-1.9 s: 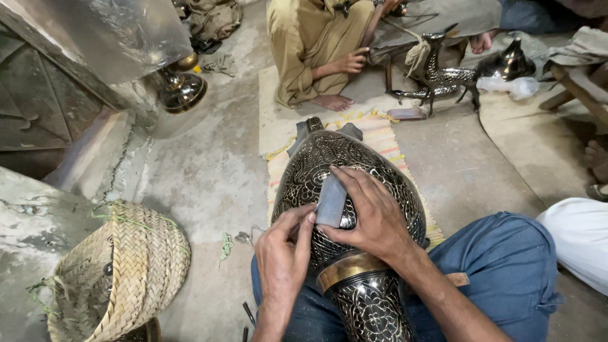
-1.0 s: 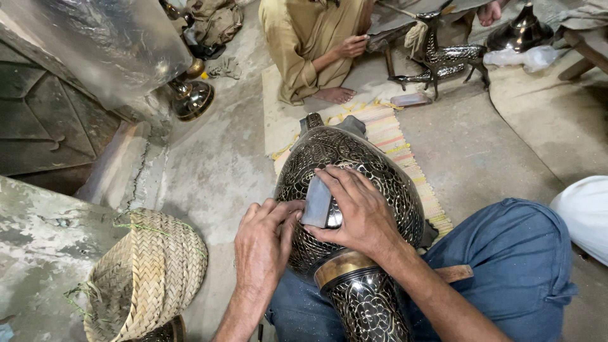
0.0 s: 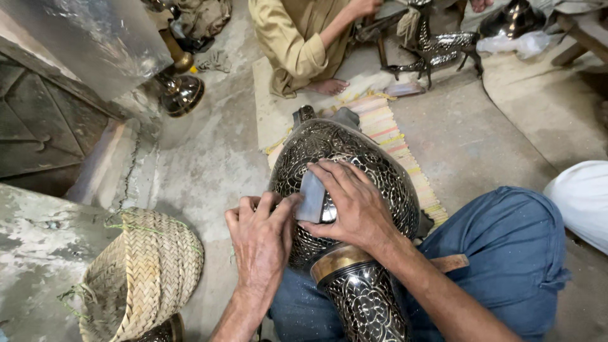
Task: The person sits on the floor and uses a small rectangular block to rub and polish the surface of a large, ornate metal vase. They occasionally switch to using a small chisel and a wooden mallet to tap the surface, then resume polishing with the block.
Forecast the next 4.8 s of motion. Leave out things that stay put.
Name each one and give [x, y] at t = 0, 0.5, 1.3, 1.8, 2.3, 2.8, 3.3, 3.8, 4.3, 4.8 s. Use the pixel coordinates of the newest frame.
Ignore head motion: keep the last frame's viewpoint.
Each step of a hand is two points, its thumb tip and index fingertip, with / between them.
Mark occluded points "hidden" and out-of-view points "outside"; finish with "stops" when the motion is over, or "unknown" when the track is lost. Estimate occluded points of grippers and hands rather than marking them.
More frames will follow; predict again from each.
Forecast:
left hand: [290, 214]/[297, 196] [291, 225]/[299, 201] [292, 222]/[303, 195] [292, 229]/[305, 201] [298, 229]/[309, 206] [299, 232]/[307, 206] [298, 226]/[307, 202] [299, 230]/[309, 204] [295, 236]/[306, 208] [297, 241]/[306, 216]

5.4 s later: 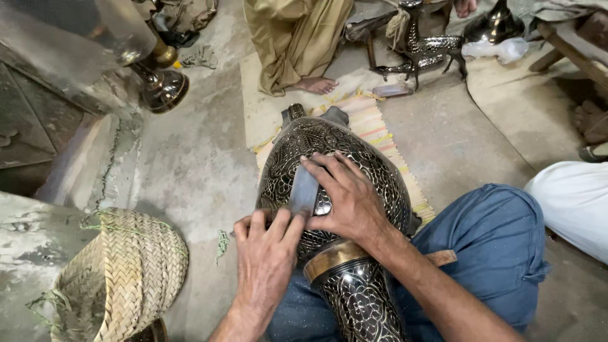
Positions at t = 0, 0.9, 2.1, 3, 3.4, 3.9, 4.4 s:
left hand: [292, 233]/[302, 209] [290, 223]/[293, 207] [301, 206]/[308, 189] [295, 222]/[301, 198] [297, 224]/[306, 200] [296, 219]/[303, 196] [298, 222]/[307, 202]

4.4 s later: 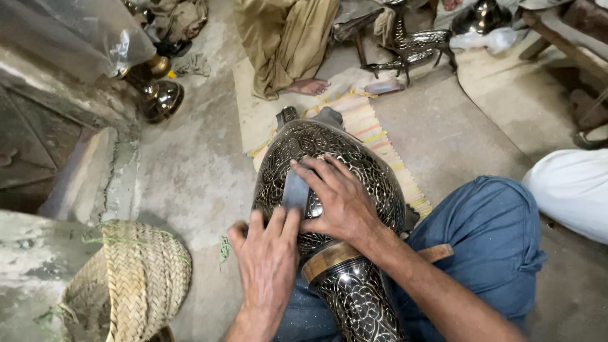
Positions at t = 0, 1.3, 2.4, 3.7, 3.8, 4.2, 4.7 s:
left hand: [288, 229]/[295, 209] [292, 227]/[296, 210] [291, 223]/[296, 204] [294, 221]/[289, 215] [293, 227]/[287, 221] [296, 216]/[289, 205] [297, 217]/[291, 205]

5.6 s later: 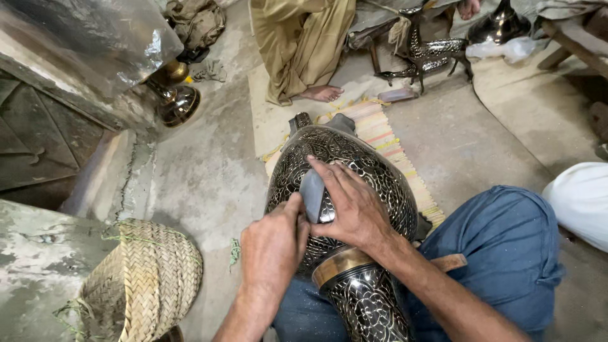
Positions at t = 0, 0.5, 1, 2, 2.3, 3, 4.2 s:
left hand: [302, 212]/[298, 198] [305, 193]/[298, 174] [302, 204]/[298, 188] [301, 204]/[297, 191] [302, 205]/[296, 192] [301, 204]/[297, 189] [303, 207]/[300, 182]
right hand: [307, 227]/[313, 155] [305, 226]/[313, 157] [310, 230]/[314, 178] [309, 230]/[318, 165] [310, 229]/[318, 164] [308, 232]/[317, 168] [312, 229]/[319, 162]

